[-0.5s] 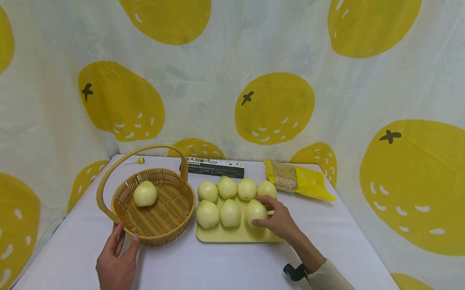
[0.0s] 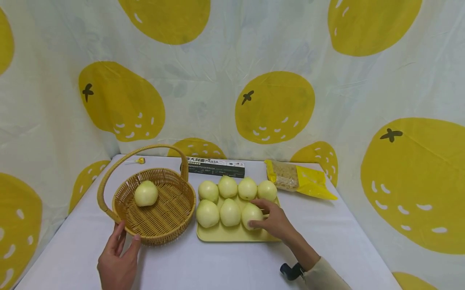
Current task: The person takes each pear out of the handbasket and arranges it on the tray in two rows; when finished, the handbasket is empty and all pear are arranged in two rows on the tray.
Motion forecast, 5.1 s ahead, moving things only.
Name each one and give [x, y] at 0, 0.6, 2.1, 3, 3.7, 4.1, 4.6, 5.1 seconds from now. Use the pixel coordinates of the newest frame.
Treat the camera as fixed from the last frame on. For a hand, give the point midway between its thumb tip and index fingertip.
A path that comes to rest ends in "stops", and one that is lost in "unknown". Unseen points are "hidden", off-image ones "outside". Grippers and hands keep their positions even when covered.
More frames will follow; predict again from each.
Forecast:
right hand: [254, 213] [255, 213] [242, 194] [196, 194] [172, 191] [162, 191] [153, 191] [147, 191]

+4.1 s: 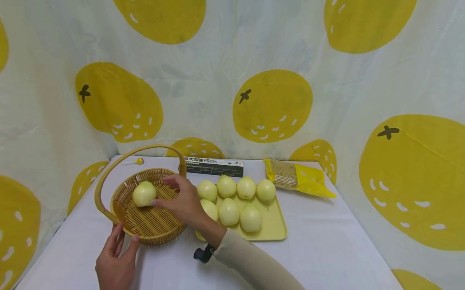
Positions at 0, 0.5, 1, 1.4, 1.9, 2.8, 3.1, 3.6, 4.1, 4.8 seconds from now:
pale yellow pear: [144, 194] [144, 194] [145, 194] [145, 194] [145, 194] [143, 198] [139, 206] [140, 209] [138, 204] [147, 196]
right hand: [160, 191] [150, 191] [145, 191] [144, 190] [143, 190] [143, 201] [141, 205] [141, 210] [140, 205] [148, 195]

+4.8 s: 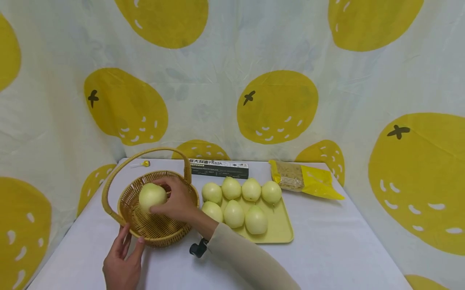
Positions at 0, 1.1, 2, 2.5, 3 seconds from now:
pale yellow pear: [153, 198] [198, 200] [243, 206] [267, 209] [278, 213]
right hand: [153, 197] [202, 199] [248, 205] [273, 206] [283, 210]

